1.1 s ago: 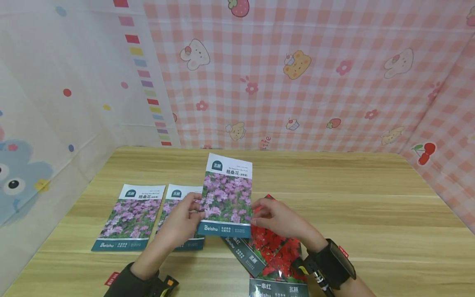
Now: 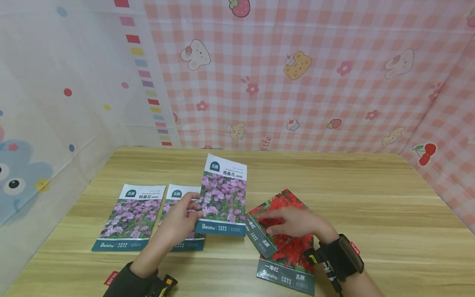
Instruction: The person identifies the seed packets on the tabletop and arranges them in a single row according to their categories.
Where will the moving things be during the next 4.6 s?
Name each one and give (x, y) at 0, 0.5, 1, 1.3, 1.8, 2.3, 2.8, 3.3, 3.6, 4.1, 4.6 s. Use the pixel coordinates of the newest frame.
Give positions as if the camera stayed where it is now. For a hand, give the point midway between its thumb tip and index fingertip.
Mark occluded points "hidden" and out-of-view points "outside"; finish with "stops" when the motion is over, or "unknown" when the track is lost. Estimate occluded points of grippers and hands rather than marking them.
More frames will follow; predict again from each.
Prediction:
purple flower seed packet: (223, 196) (224, 199) (225, 201) (226, 203) (229, 215) (233, 218) stops
red flower seed packet: (278, 221) (298, 209) (309, 205) stops
red flower seed packet: (289, 255) (303, 241) (310, 234) stops
left hand: (203, 200) (205, 202) (207, 204) (209, 206) (212, 208) (215, 212) (217, 216) (217, 216) (216, 217) (217, 217) (225, 230)
right hand: (261, 221) (280, 205) (287, 197) (283, 197) (266, 207) (252, 217) stops

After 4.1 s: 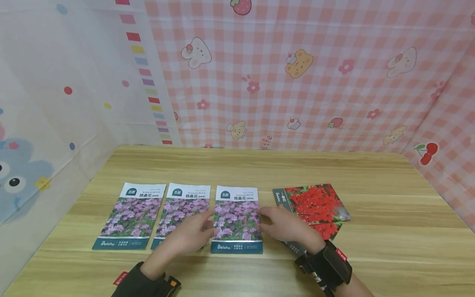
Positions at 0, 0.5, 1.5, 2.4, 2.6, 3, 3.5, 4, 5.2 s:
red flower seed packet: (312, 204) (312, 204) (312, 204) (312, 204) (312, 204) (311, 204) (321, 205) (343, 207) (349, 207)
red flower seed packet: (315, 229) (315, 229) (315, 229) (315, 229) (315, 229) (311, 235) (319, 234) (341, 235) (358, 236)
left hand: (217, 216) (225, 229) (224, 244) (233, 236) (236, 236) (246, 236) (263, 235) (279, 239) (294, 222)
right hand: (254, 216) (254, 216) (250, 227) (267, 213) (274, 212) (287, 217) (301, 220) (323, 220) (367, 201)

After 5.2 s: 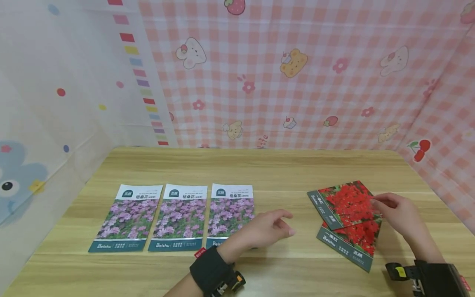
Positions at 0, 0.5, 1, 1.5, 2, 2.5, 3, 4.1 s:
red flower seed packet: (345, 205) (345, 205) (345, 205) (346, 204) (347, 202) (346, 200) (323, 212) (302, 230)
left hand: (291, 221) (291, 222) (291, 223) (291, 224) (291, 223) (286, 217) (279, 205) (277, 218)
right hand: (362, 198) (374, 200) (367, 203) (370, 206) (374, 206) (374, 197) (348, 194) (319, 196)

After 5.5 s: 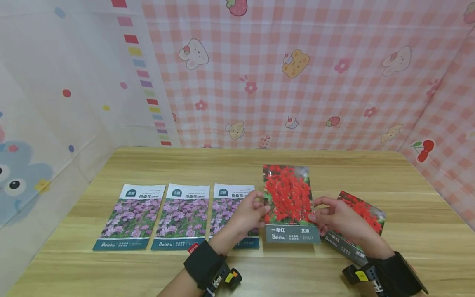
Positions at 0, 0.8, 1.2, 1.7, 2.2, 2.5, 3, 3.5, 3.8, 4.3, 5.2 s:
red flower seed packet: (289, 203) (288, 206) (287, 211) (285, 215) stops
right hand: (305, 209) (304, 211) (305, 211) (302, 215) (302, 216) (301, 217) (302, 215) (301, 214) (301, 214) (315, 204) (356, 218)

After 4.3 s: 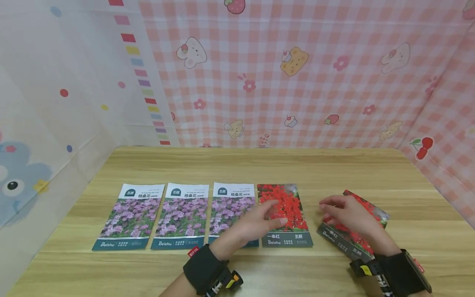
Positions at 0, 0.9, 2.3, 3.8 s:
red flower seed packet: (353, 225) (354, 227) (339, 219) hidden
left hand: (280, 206) (307, 246) (304, 269) unknown
right hand: (314, 202) (355, 216) (332, 208) unknown

